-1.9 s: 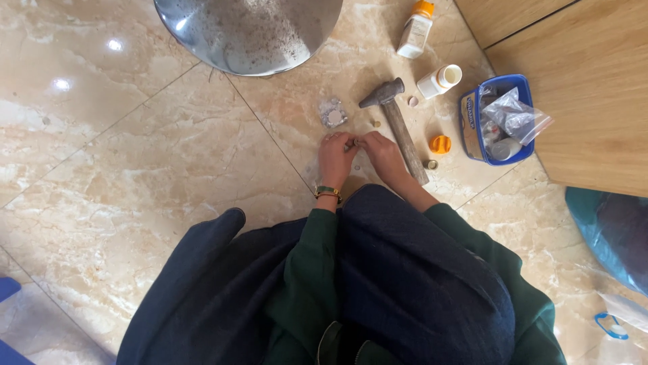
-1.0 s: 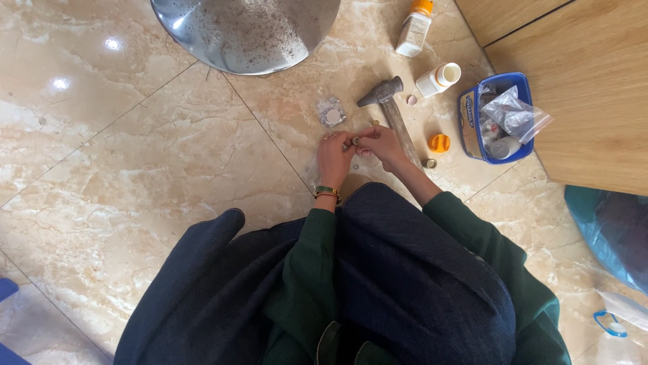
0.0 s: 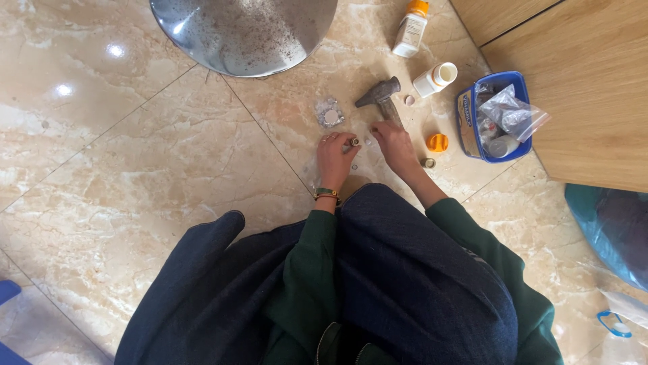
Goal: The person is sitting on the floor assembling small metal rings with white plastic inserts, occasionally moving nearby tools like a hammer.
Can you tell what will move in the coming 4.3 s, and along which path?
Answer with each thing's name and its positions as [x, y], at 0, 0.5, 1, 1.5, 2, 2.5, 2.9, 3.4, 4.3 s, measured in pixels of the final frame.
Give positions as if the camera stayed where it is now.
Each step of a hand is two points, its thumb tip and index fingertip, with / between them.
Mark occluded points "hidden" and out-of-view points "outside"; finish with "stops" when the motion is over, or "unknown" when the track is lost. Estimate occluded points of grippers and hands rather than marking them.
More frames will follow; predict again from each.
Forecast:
small brass punch: [373, 130] [357, 141] [373, 134] [365, 140] stops
thin dark metal tool: hidden hidden hidden hidden hidden hidden [511, 85] [380, 158] [373, 148]
clear zip bag: [514, 114] [514, 114] [514, 114] [514, 114] [528, 116] [528, 124] [494, 105] stops
right hand: [376, 133]/[371, 127] [359, 142]/[353, 140] [373, 135]/[372, 131] [365, 144]/[363, 141] [487, 97]/[483, 93] [480, 93]/[485, 90] [524, 81]/[532, 87] [376, 152]/[375, 149] [369, 150]/[367, 145]

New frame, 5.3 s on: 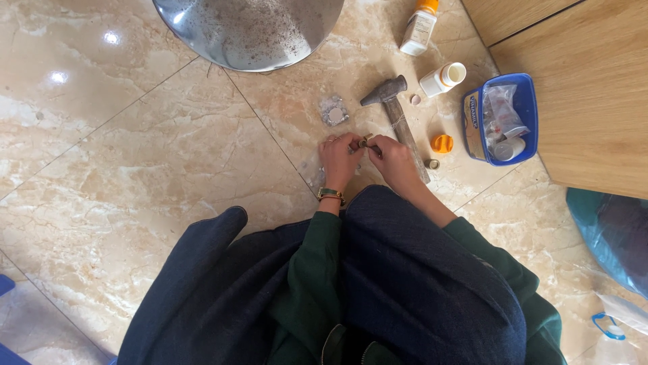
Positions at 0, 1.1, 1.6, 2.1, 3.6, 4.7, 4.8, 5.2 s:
hammer with wooden handle: [400, 122] [400, 122] [400, 122] [400, 122] [400, 122] [402, 137] [409, 144] [391, 157]
thin dark metal tool: [374, 149] [497, 117] hidden hidden hidden hidden hidden hidden
right hand: [370, 148]/[369, 146] [488, 109]/[490, 109] [473, 112]/[485, 101] [364, 139]/[364, 137] [381, 130]/[387, 118] [395, 127]/[396, 126] [393, 140]/[397, 140] [376, 157]/[389, 152]

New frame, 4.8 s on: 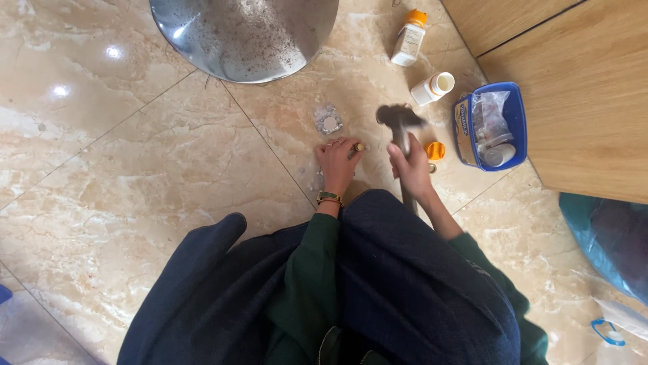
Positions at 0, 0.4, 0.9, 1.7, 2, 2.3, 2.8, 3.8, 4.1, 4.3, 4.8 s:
hammer with wooden handle: [403, 148] [386, 161] [388, 159] [401, 144] stops
hollow brass die sleeve: [357, 149] [353, 148] [353, 146] [356, 147] [355, 148] [362, 149] [355, 144] [378, 135] [376, 135] [370, 141] [373, 144]
small brass punch: [359, 147] hidden hidden [355, 148] [356, 148] [363, 154] [373, 156] [376, 170] stops
left hand: [363, 151]/[361, 143] [360, 149]/[356, 142] [361, 147]/[358, 139] [362, 151]/[358, 143] [362, 152]/[359, 143] [363, 154]/[364, 142] [360, 147]/[357, 133] [350, 149]/[349, 148] [351, 150]/[349, 145] [353, 150]/[351, 137] [347, 148]/[348, 140]
right hand: [388, 144]/[393, 144] [372, 161]/[385, 156] [373, 161]/[388, 154] [393, 145]/[408, 138] [384, 148]/[396, 129] [362, 154]/[366, 143] [372, 154]/[376, 150] [386, 148]/[389, 140] [373, 144]/[382, 133] [369, 147]/[377, 134] [364, 155]/[360, 150]

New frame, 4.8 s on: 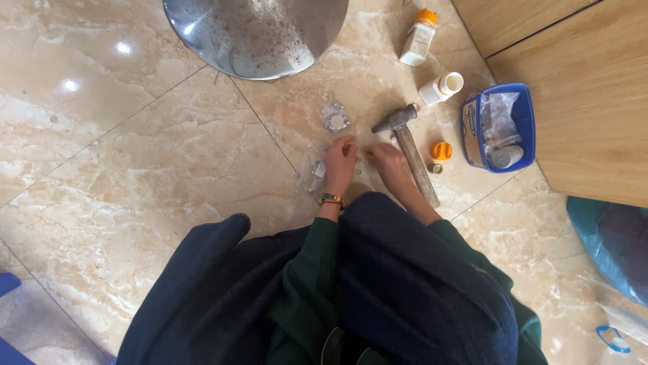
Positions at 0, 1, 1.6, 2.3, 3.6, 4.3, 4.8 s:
left hand: [353, 147]/[354, 140] [354, 141]/[353, 139] [372, 150]/[371, 147] [370, 149]/[371, 147] [332, 145]/[330, 139] [295, 139]/[289, 134] [321, 141]/[318, 136]
right hand: [369, 154]/[366, 149] [378, 154]/[385, 142] [368, 159]/[372, 151] [376, 152]/[377, 148] [368, 160]/[368, 155] [365, 153]/[363, 149] [361, 162]/[365, 160]

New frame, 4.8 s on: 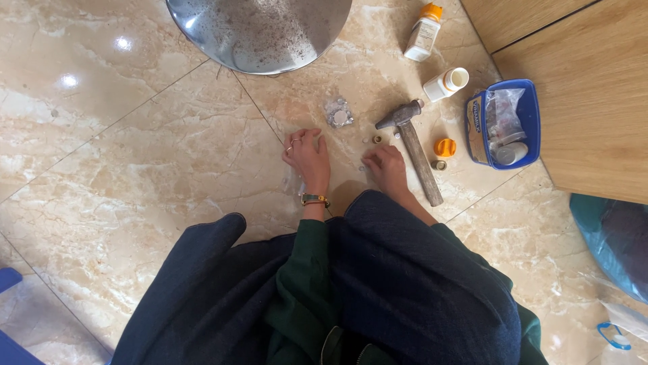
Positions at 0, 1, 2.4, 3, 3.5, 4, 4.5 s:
white plastic disc: [340, 117] [340, 114] [373, 135] [373, 138] [373, 137] [438, 101] [430, 106]
left hand: [324, 138]/[321, 133] [340, 119]/[334, 115] [369, 137]/[369, 138] [367, 139]/[368, 140] [368, 139]/[367, 139] [424, 109]/[424, 105] [421, 114]/[418, 112]
right hand: [364, 159]/[367, 158] [373, 158]/[377, 157] [374, 157]/[379, 157] [376, 138]/[381, 137] [373, 138]/[378, 136] [393, 137]/[396, 137] [389, 139]/[392, 140]

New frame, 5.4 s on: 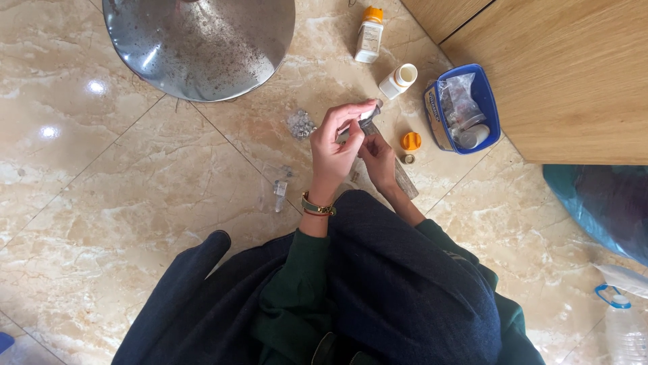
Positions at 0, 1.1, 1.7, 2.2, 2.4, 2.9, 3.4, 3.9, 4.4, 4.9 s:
small brass punch: [355, 175] [355, 175] [355, 175] [355, 175] [355, 175] [355, 175] [358, 180] [365, 158] [364, 150] [350, 144]
white plastic disc: [366, 115] [362, 120] [346, 146] stops
left hand: [358, 120]/[368, 105] [359, 119]/[357, 108] [343, 147]/[342, 145] stops
right hand: [357, 146]/[360, 146] [357, 144]/[361, 145] [357, 144]/[361, 143] [357, 142]/[361, 142] [353, 143]/[358, 142] [349, 143]/[349, 139] [356, 187]/[353, 175] [360, 161]/[366, 153] [362, 150]/[367, 143] [347, 145]/[351, 138]

